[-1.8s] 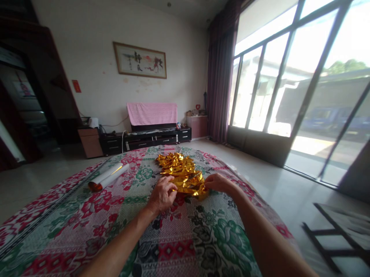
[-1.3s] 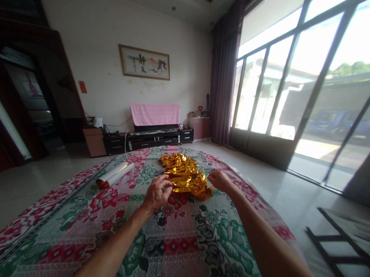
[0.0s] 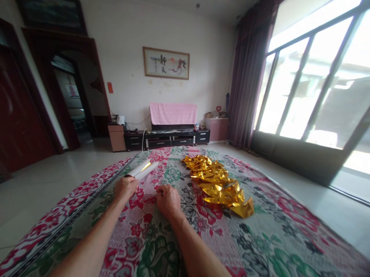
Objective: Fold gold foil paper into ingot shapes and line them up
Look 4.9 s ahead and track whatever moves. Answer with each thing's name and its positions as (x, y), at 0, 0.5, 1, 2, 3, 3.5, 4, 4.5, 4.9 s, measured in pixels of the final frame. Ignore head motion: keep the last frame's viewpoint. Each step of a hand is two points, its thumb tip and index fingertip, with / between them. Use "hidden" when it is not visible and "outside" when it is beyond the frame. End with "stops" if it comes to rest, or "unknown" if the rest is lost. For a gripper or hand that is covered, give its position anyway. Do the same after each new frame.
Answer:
gold foil sheet with white back: (142, 170) (143, 171) (145, 172) (173, 175) (158, 173) (163, 188) (162, 189) (162, 188) (164, 189)
left hand: (139, 180)/(138, 186) (139, 179)/(135, 186) (137, 180)/(138, 185) (170, 193)/(171, 193) (155, 172)/(157, 171) (154, 190)/(161, 186) (155, 199)/(157, 197) (153, 188)/(156, 186) (155, 184)/(155, 177)

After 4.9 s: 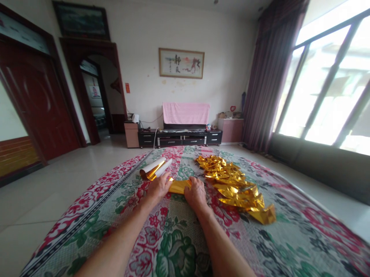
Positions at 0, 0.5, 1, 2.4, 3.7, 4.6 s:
left hand: (170, 180)/(170, 174) (171, 182)/(172, 174) (174, 175)/(174, 174) (171, 173)/(171, 171) (172, 174)/(172, 172) (169, 178)/(170, 183)
right hand: (189, 187)/(189, 179) (191, 186)/(188, 175) (188, 180)/(188, 170) (194, 174)/(191, 173) (195, 174)/(192, 173) (194, 180)/(191, 179)

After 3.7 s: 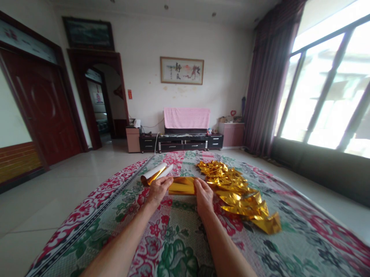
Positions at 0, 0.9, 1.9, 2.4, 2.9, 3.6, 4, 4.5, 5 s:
gold foil sheet with white back: (182, 186) (181, 192) (181, 197) stops
left hand: (172, 180)/(173, 178) (170, 184)/(171, 189) (170, 189)/(171, 188) (172, 189)/(172, 192) (180, 200)/(173, 194) (174, 201)/(173, 193) (170, 202)/(173, 193) (163, 200)/(172, 194) (175, 197)/(172, 196)
right hand: (196, 180)/(193, 179) (195, 187)/(192, 186) (194, 192)/(193, 188) (192, 193)/(191, 194) (186, 199)/(190, 196) (193, 199)/(190, 193) (194, 200)/(189, 193) (195, 199)/(190, 193) (193, 197)/(189, 196)

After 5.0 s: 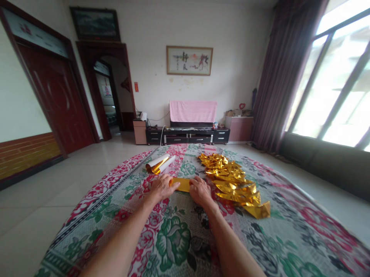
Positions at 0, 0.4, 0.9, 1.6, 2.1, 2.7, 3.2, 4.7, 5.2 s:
gold foil sheet with white back: (182, 185) (182, 183) (181, 184) (180, 184) (182, 182) (180, 179) (181, 179) (181, 178) (184, 177)
left hand: (176, 183)/(173, 183) (180, 187)/(173, 182) (176, 188)/(173, 182) (170, 185)/(174, 179) (173, 183)/(171, 167) (174, 175)/(175, 174) (174, 175)/(174, 175) (174, 174)/(175, 171) (174, 177)/(178, 173)
right hand: (192, 185)/(189, 184) (186, 187)/(189, 179) (190, 187)/(188, 182) (191, 185)/(189, 182) (194, 183)/(192, 169) (190, 180)/(193, 166) (190, 178)/(188, 175) (189, 176)/(191, 175) (193, 175)/(192, 171)

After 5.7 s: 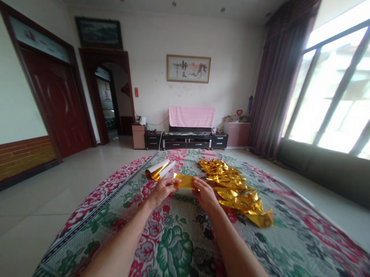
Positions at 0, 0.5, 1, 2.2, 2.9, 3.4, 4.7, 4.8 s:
gold foil sheet with white back: (184, 182) (180, 178) (182, 178) (182, 181) (181, 187) (184, 195) (181, 194) (181, 193)
left hand: (178, 188)/(181, 181) (171, 181)/(173, 178) (173, 182)/(175, 181) (173, 180)/(173, 183) (172, 180)/(174, 178) (178, 185)/(180, 175) (177, 181)/(177, 173) (176, 180)/(176, 173)
right hand: (194, 181)/(193, 178) (194, 188)/(190, 177) (192, 183)/(189, 183) (192, 183)/(191, 179) (189, 181)/(186, 179) (182, 188)/(180, 189) (182, 187)/(179, 189) (183, 185)/(180, 189)

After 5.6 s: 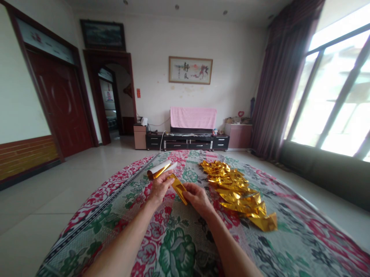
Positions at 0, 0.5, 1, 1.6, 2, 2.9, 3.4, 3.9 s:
left hand: (175, 178)/(173, 171) (174, 179)/(173, 172) (172, 185)/(174, 178) (174, 187)/(177, 187) (174, 188)/(176, 190) (179, 193)/(176, 194) (176, 194)/(177, 189) (171, 191)/(176, 191)
right hand: (183, 192)/(180, 188) (185, 192)/(182, 190) (187, 194)/(183, 193) (187, 196)/(183, 200) (187, 197)/(183, 201) (184, 196)/(185, 198) (186, 197)/(184, 198) (188, 201)/(183, 201)

